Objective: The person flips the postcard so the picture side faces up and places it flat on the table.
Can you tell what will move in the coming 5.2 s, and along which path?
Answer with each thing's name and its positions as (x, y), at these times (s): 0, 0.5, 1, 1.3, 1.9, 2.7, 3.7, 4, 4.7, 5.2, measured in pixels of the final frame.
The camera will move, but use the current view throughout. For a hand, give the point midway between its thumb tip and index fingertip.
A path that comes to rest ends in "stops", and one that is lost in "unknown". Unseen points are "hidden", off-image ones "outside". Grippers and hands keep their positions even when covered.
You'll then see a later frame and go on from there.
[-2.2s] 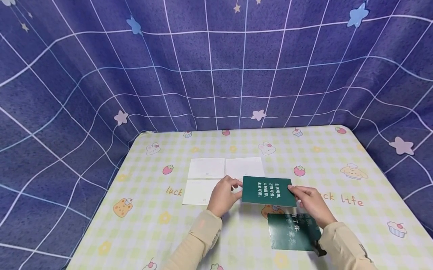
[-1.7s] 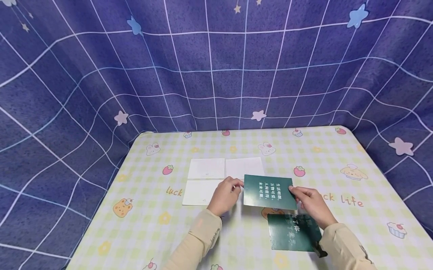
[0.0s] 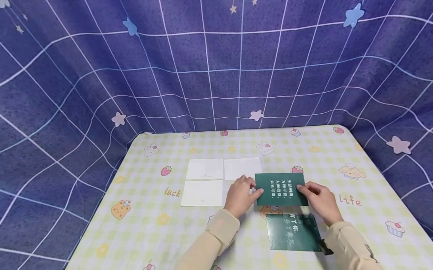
green postcard with white text: (281, 190) (290, 190) (297, 192) (300, 193) (306, 195) (306, 197) stops
left hand: (254, 190) (263, 193) (270, 197) (273, 198) (280, 200) (280, 198) (281, 198) (280, 198) (277, 196) (267, 192)
right hand: (294, 190) (303, 190) (312, 192) (314, 192) (321, 193) (322, 195) (321, 196) (322, 196) (319, 194) (307, 190)

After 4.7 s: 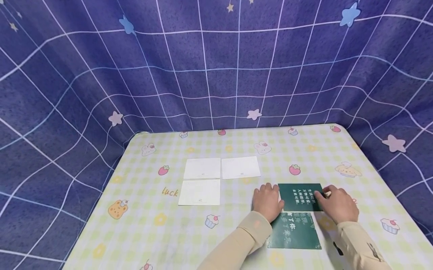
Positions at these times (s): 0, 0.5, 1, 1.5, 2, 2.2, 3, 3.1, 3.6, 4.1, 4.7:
left hand: (275, 194) (265, 191) (254, 187) (243, 185) (232, 183) (229, 182) (211, 182) (208, 182) (196, 182) (187, 184) (184, 190)
right hand: (316, 192) (304, 189) (294, 187) (283, 186) (272, 185) (266, 185) (245, 186) (242, 186) (228, 187) (216, 189) (210, 187)

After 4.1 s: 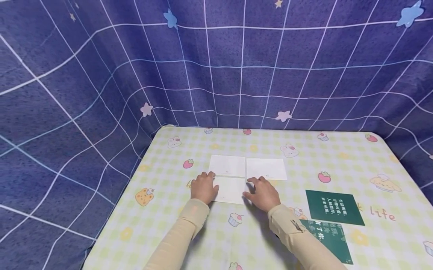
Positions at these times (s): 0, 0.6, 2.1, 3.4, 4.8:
blue postcard with white back: (225, 190) (225, 189) (224, 188) (224, 189) (245, 187)
left hand: (212, 180) (208, 186) (205, 185) (205, 189) (223, 186)
right hand: (241, 188) (236, 186) (234, 186) (238, 193) (261, 190)

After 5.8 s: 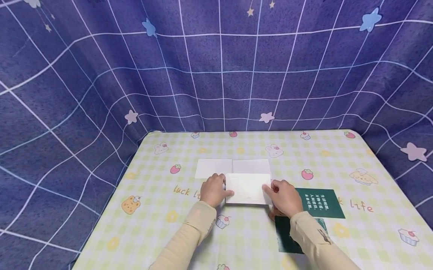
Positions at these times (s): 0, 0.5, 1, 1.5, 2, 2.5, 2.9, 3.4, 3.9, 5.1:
blue postcard with white back: (248, 188) (253, 190) (256, 186) (260, 185) (260, 188) (259, 190) (260, 191) (261, 190) (264, 191) (266, 198)
left hand: (225, 190) (229, 190) (231, 187) (235, 185) (234, 190) (231, 191) (231, 192) (231, 186) (239, 191) (243, 199)
right hand: (263, 192) (268, 194) (272, 186) (277, 187) (273, 188) (271, 188) (271, 190) (274, 191) (276, 190) (280, 199)

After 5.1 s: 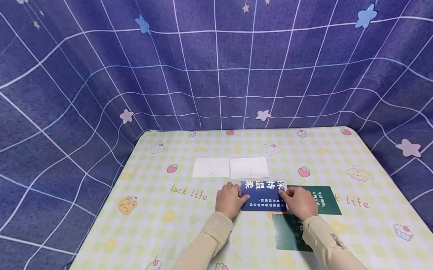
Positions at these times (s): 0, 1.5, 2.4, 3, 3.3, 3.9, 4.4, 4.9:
left hand: (240, 198) (239, 194) (232, 187) (230, 177) (230, 173) (231, 167) stops
right hand: (277, 197) (278, 200) (272, 193) (266, 184) (265, 179) (260, 169) (257, 167) (257, 166)

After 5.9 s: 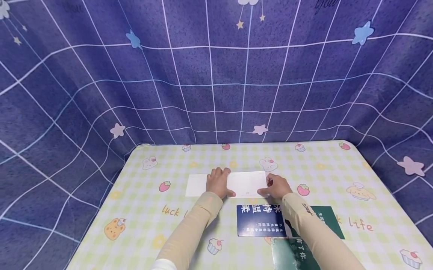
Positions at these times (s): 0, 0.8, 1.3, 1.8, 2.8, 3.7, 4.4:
white postcard: (246, 184) (247, 185) (246, 186) (250, 184) (257, 193) (261, 204) (263, 203)
left hand: (228, 182) (226, 187) (225, 188) (227, 185) (233, 193) (236, 203) (236, 200)
right hand: (259, 189) (259, 190) (260, 186) (263, 184) (273, 193) (277, 206) (279, 206)

